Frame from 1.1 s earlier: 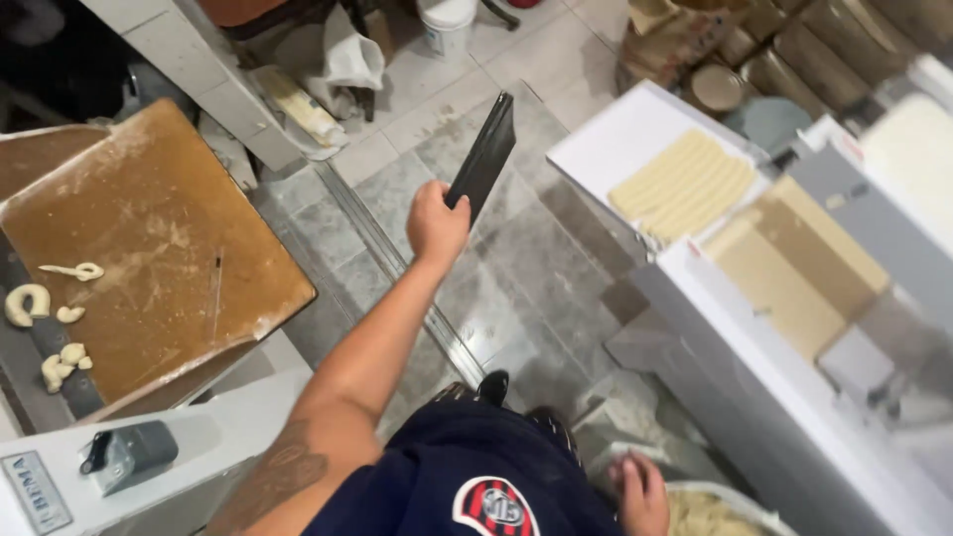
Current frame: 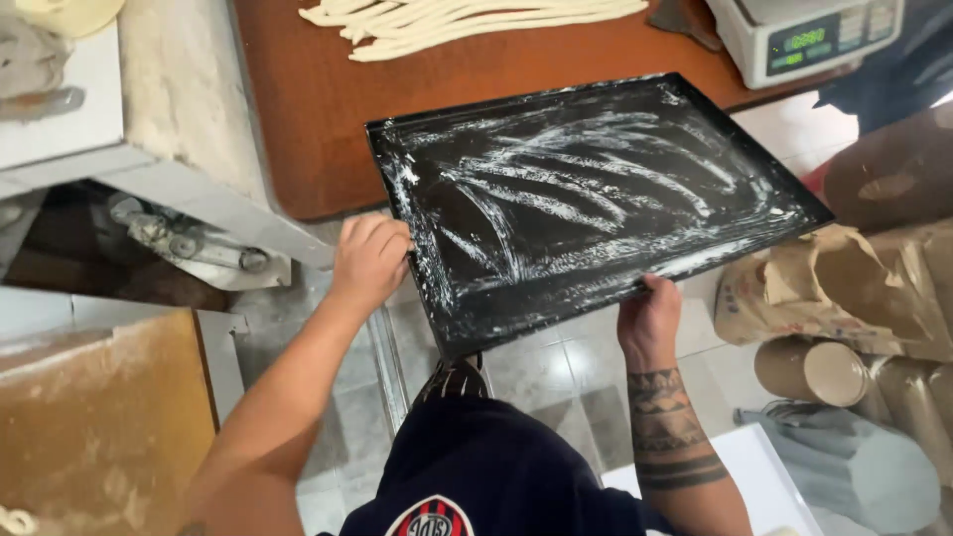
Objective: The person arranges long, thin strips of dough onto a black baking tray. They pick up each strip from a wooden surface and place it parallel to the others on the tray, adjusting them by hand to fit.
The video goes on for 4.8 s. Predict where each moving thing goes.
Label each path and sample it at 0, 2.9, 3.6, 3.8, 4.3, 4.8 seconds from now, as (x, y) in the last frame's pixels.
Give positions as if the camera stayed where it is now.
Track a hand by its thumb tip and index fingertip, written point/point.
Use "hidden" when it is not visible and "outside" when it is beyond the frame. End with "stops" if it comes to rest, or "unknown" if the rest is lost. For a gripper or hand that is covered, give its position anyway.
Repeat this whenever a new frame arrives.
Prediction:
black baking tray: (588, 201) (550, 194) stops
long dough strip: hidden (525, 113) (504, 98) (501, 104) (505, 112) (526, 109)
left hand: (410, 241)/(402, 245) (405, 123)/(406, 107) (388, 122)/(389, 111) (389, 135)/(387, 121) (384, 140)/(384, 127) (403, 133)/(396, 103)
right hand: (648, 274)/(646, 261) (628, 99)/(634, 102) (497, 119)/(497, 109) (497, 118)/(489, 114) (537, 122)/(533, 111) (590, 110)/(589, 102)

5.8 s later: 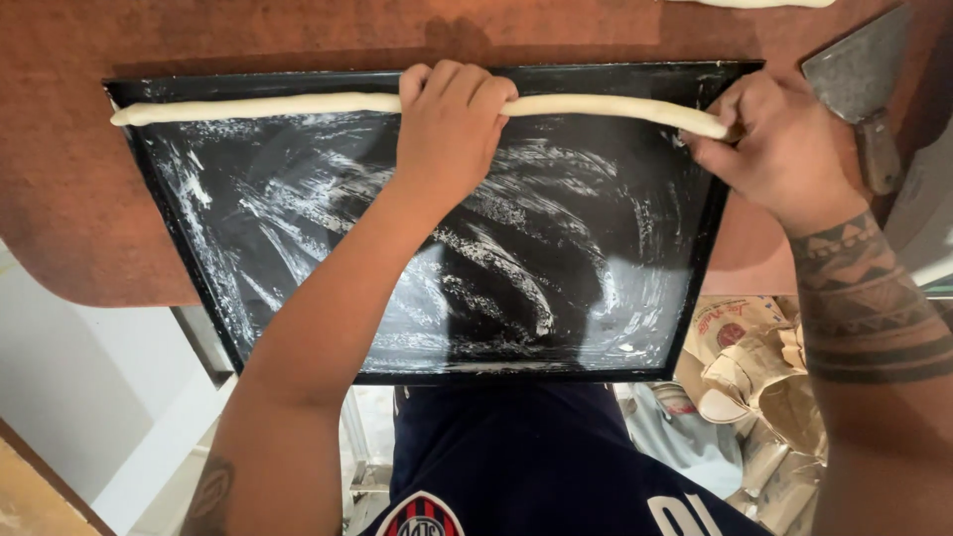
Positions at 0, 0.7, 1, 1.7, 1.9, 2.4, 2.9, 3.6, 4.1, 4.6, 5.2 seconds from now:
long dough strip: (454, 103) (434, 105) (450, 109) (427, 103) (432, 105) (393, 106) (414, 101) (461, 103) (477, 97) (486, 93) (465, 97)
left hand: (493, 111)/(507, 101) (475, 112)/(479, 88) (413, 114)/(408, 91) (401, 103)/(393, 93) (404, 106)/(394, 84) (392, 166)/(361, 102) (232, 150)/(190, 109) (559, 112)/(582, 101) (624, 70)/(637, 81) (662, 62)/(678, 72) (647, 76)/(675, 75)
right hand: (687, 138)/(729, 119) (656, 128)/(671, 100) (539, 123)/(533, 87) (472, 95)/(473, 80) (479, 93)/(473, 82) (352, 173)/(378, 87) (516, 172)/(524, 141) (758, 115)/(775, 100) (775, 110)/(769, 86) (807, 99)/(800, 77) (764, 73)/(754, 142)

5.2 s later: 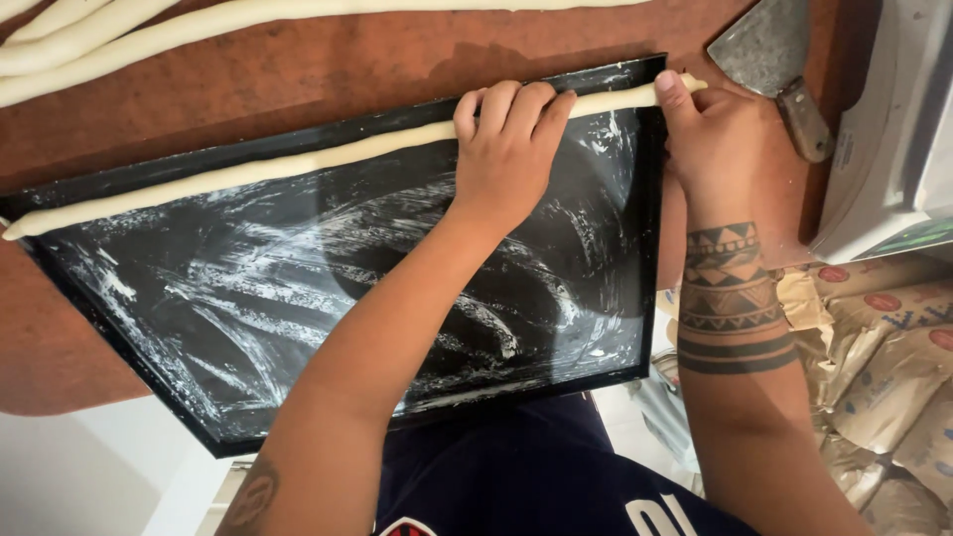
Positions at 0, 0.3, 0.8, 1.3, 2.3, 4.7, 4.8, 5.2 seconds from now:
long dough strip: (372, 146) (370, 146) (364, 146) (360, 149) (369, 146) (433, 112) stops
long dough strip: (298, 7) (298, 7) (298, 7) (298, 7) (298, 7) (248, 268) (252, 272) (242, 270)
left hand: (541, 105)/(566, 100) (543, 109)/(568, 100) (544, 113)/(565, 106) (546, 114)/(562, 107) (518, 202)/(487, 134) (20, 298)/(1, 296) (38, 311)/(22, 297) (90, 304)/(68, 274)
right hand: (668, 72)/(673, 140) (666, 77)/(680, 126) (690, 96)/(680, 122) (616, 126)/(653, 78) (526, 185)/(570, 102) unknown

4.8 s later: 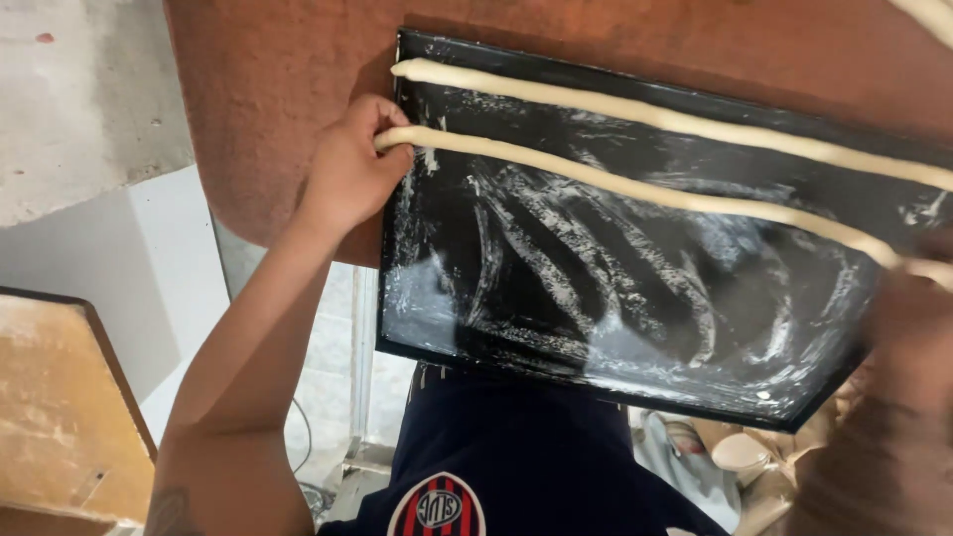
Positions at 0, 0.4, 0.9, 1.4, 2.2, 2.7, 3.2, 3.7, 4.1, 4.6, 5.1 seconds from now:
long dough strip: (663, 195) (641, 190) (635, 157) (616, 143) (603, 134) (565, 128) (566, 128) (573, 128) (594, 131) (583, 133) (607, 136)
small dough scrap: hidden hidden hidden hidden hidden hidden (381, 98) (343, 88) (310, 79) (317, 83) (317, 83)
left hand: (405, 146)/(405, 127) (412, 158)/(416, 123) (427, 119)/(431, 104) (408, 93)/(416, 96) (405, 115)/(386, 81) (372, 101)/(361, 84) (388, 90)/(381, 82) (290, 93)/(289, 46) (324, 81)/(315, 37) (416, 149)/(403, 99) (470, 178)/(463, 113)

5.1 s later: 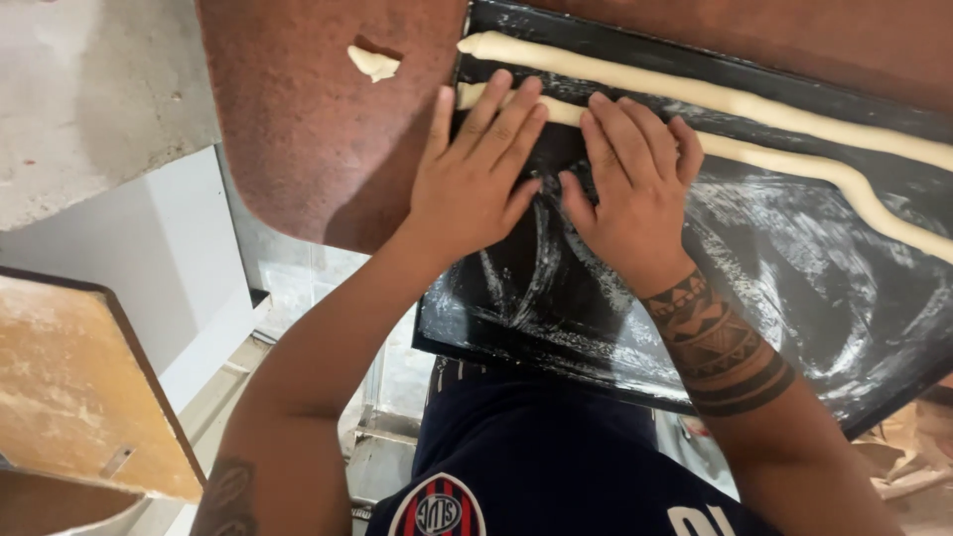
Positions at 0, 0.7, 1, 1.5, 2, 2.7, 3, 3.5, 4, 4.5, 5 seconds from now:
long dough strip: (730, 147) (731, 152) (718, 160) (686, 164) (660, 159) (665, 163) (649, 164) (652, 161) (656, 155) (655, 152) (648, 150)
left hand: (544, 181)/(546, 107) (770, 154)/(808, 144) (815, 158)/(855, 165) (875, 196)/(940, 180) outside outside outside outside outside outside outside
right hand: (566, 167)/(578, 119) (918, 243)/outside outside outside outside outside outside outside outside outside outside

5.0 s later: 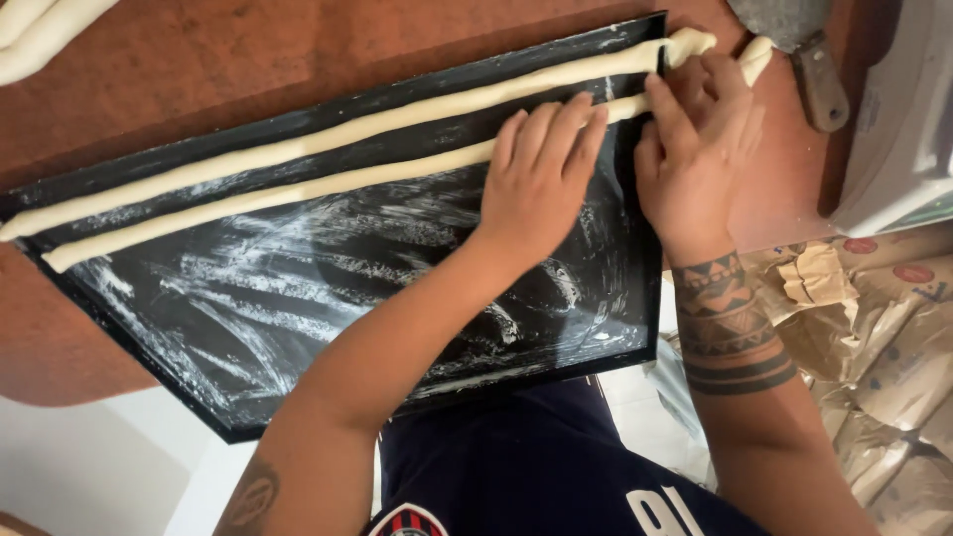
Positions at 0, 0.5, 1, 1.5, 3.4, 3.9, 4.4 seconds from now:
long dough strip: (375, 174) (390, 166) (416, 151) (425, 149) stops
long dough strip: hidden hidden hidden hidden (111, 11) (322, 229) (211, 271)
left hand: (581, 144)/(601, 109) (507, 199)/(486, 134) (452, 214)/(429, 150) (286, 249)/(215, 209) outside (75, 313)/(94, 287) (72, 315)/(40, 315)
right hand: (659, 120)/(655, 79) (488, 220)/(503, 127) (424, 238)/(441, 146) (273, 285)/(270, 193) unknown

